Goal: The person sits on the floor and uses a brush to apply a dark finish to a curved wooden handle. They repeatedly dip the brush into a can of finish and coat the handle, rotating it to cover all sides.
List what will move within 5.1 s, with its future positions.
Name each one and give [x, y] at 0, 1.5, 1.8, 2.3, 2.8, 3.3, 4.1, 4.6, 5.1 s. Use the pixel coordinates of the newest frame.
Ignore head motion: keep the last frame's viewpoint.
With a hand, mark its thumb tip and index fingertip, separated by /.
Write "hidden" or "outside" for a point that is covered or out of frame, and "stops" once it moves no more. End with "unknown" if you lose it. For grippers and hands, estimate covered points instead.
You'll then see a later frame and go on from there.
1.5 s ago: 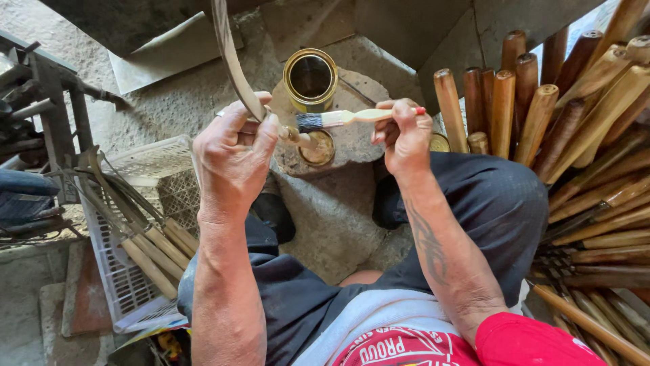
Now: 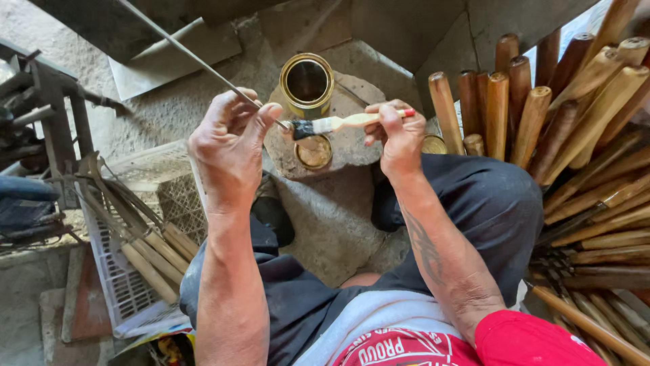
curved sickle with wooden handle: [236, 90] [234, 101] [243, 94] [248, 89] [224, 96] [166, 93] [185, 92] [181, 84] [181, 87]
small paintbrush with red-tipped handle: [350, 121] [362, 118] [364, 111] [362, 112] [354, 108] [314, 121] [329, 116] [323, 115] [334, 126]
left hand: [276, 110]/[256, 100] [288, 104]/[274, 109] [285, 92]/[275, 92] [286, 88]/[280, 88] [262, 96]/[258, 94] [203, 87]/[204, 86] [235, 101]/[230, 95] [222, 90]/[219, 88] [217, 91]/[212, 87]
right hand: [387, 108]/[374, 112] [393, 103]/[382, 109] [389, 98]/[378, 104] [394, 99]/[383, 104] [393, 96]/[380, 102] [341, 107]/[330, 111] [363, 100]/[354, 108] [351, 99]/[340, 106] [349, 109]/[344, 117]

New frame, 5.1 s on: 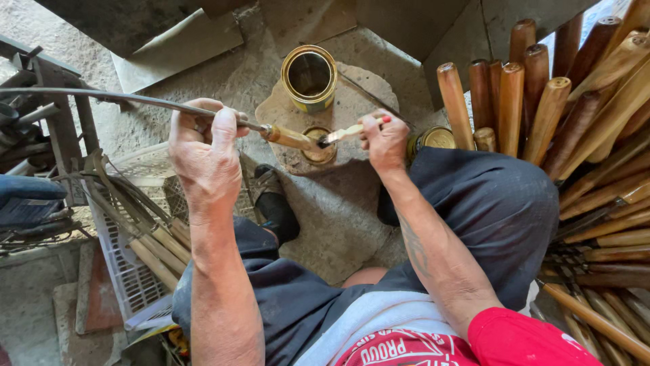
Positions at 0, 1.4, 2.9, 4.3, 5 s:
curved sickle with wooden handle: [188, 109] [210, 108] [185, 89] [221, 92] [187, 85]
small paintbrush with red-tipped handle: [350, 131] [338, 122] [301, 60] [344, 83] [348, 106]
left hand: [226, 111]/[221, 106] [240, 130]/[226, 90] [211, 116]/[204, 117] [233, 107]/[225, 103] [217, 107]/[215, 100]
right hand: [366, 113]/[361, 121] [372, 102]/[360, 110] [303, 37]/[303, 50] [361, 67]/[356, 73] [381, 94]/[368, 98]

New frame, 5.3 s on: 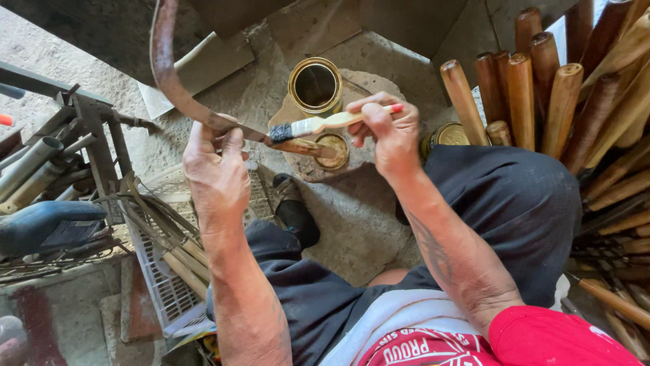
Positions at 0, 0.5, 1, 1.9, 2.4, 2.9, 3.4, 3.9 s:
curved sickle with wooden handle: [205, 117] [201, 121] [196, 125] [203, 123] [218, 125] [224, 125] [217, 122] [213, 122]
small paintbrush with red-tipped handle: [336, 121] [331, 126] [359, 139] [360, 141] [343, 128] [349, 111] [350, 114] [345, 119]
left hand: [239, 130]/[235, 120] [233, 122]/[234, 126] [231, 125]/[230, 130] [245, 129]/[243, 126] [260, 131]/[251, 128] [262, 126]/[254, 125] [258, 125]/[252, 117] [249, 120]/[245, 111]
right hand: [371, 110]/[358, 114] [363, 114]/[350, 118] [377, 123]/[366, 127] [378, 125]/[367, 130] [371, 111]/[357, 116] [379, 98]/[364, 102] [376, 100]/[363, 105] [380, 104]/[365, 109]

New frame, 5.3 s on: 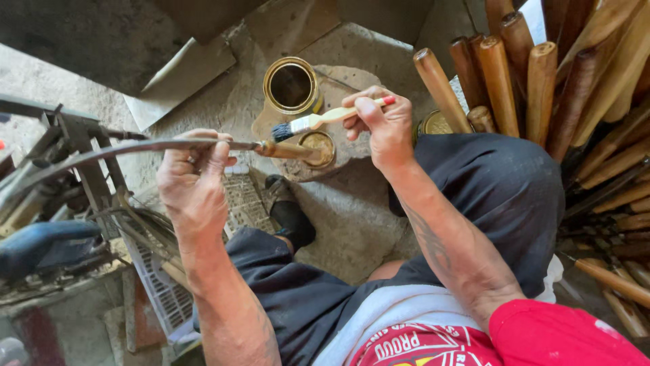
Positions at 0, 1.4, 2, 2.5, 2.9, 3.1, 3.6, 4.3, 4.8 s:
curved sickle with wooden handle: [181, 143] [184, 143] [181, 139] [184, 138] [170, 143] [168, 140] [186, 130] [183, 133] [171, 146]
small paintbrush with red-tipped handle: [333, 116] [327, 135] [347, 142] [325, 131] [290, 82] [275, 84] [316, 86] [341, 121] [340, 140]
left hand: [225, 144]/[214, 133] [217, 137]/[210, 132] [209, 130]/[202, 130] [212, 130]/[205, 133] [204, 138]/[200, 134] [202, 134]/[193, 125] [217, 132]/[196, 116] [211, 135]/[200, 126] [191, 140]/[181, 136]
right hand: [359, 100]/[347, 105] [336, 123]/[329, 128] [362, 127]/[354, 131] [346, 120]/[336, 123] [278, 80]/[282, 80] [263, 87]/[267, 82] [323, 68]/[319, 73] [363, 108]/[356, 110] [360, 128]/[352, 130]

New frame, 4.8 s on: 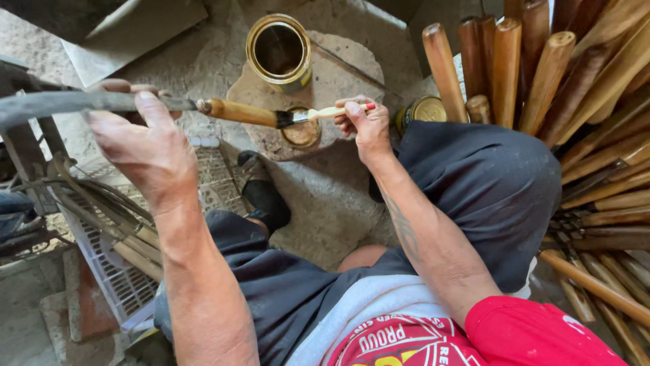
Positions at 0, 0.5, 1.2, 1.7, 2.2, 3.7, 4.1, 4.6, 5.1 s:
curved sickle with wooden handle: [114, 101] [123, 96] [144, 82] [137, 82] [133, 90] [135, 91] [118, 93] [114, 94] [132, 92]
small paintbrush with red-tipped handle: [325, 113] [340, 120] [324, 115] [330, 113] [340, 122] [319, 110] [335, 122] stops
left hand: [141, 95]/[127, 89] [152, 89]/[127, 78] [187, 81]/[180, 77] [184, 76]/[158, 70] [167, 86]/[139, 79] [180, 84]/[164, 86] [157, 87]/[140, 87] [151, 91]/[133, 86] [172, 87]/[159, 83]
right hand: [349, 100]/[339, 102] [354, 109]/[347, 110] [334, 106]/[325, 109] [356, 101]/[344, 102] [354, 109]/[345, 112] [345, 95]/[331, 98] [350, 104]/[340, 108] stops

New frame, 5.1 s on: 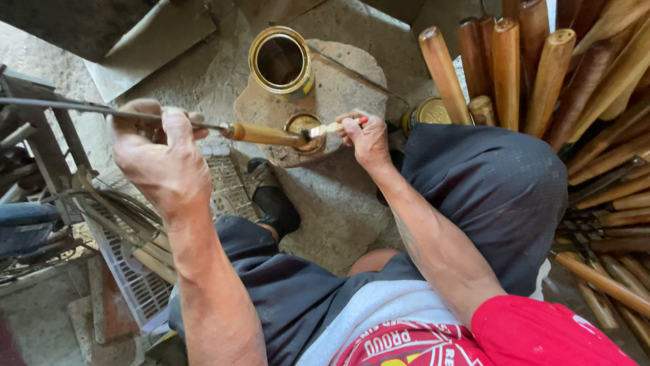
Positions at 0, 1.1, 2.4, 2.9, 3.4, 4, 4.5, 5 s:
curved sickle with wooden handle: [132, 116] [135, 125] [129, 134] [142, 135] [148, 117] [159, 121] [138, 118] [133, 115]
small paintbrush with red-tipped handle: [332, 128] [322, 127] [323, 126] [315, 120] [266, 52] [310, 59] [338, 79] [350, 95]
left hand: [169, 109]/[157, 106] [180, 131]/[163, 113] [184, 140]/[177, 128] [199, 141]/[194, 129] [179, 128]/[175, 118] [180, 132]/[171, 116] [179, 129]/[172, 121] [179, 129]/[174, 123]
right hand: [345, 115]/[337, 118] [347, 113]/[335, 116] [334, 123]/[326, 123] [327, 114]/[317, 117] [256, 49]/[256, 44] [321, 37]/[317, 43] [361, 67]/[353, 70] [380, 92]/[371, 88]

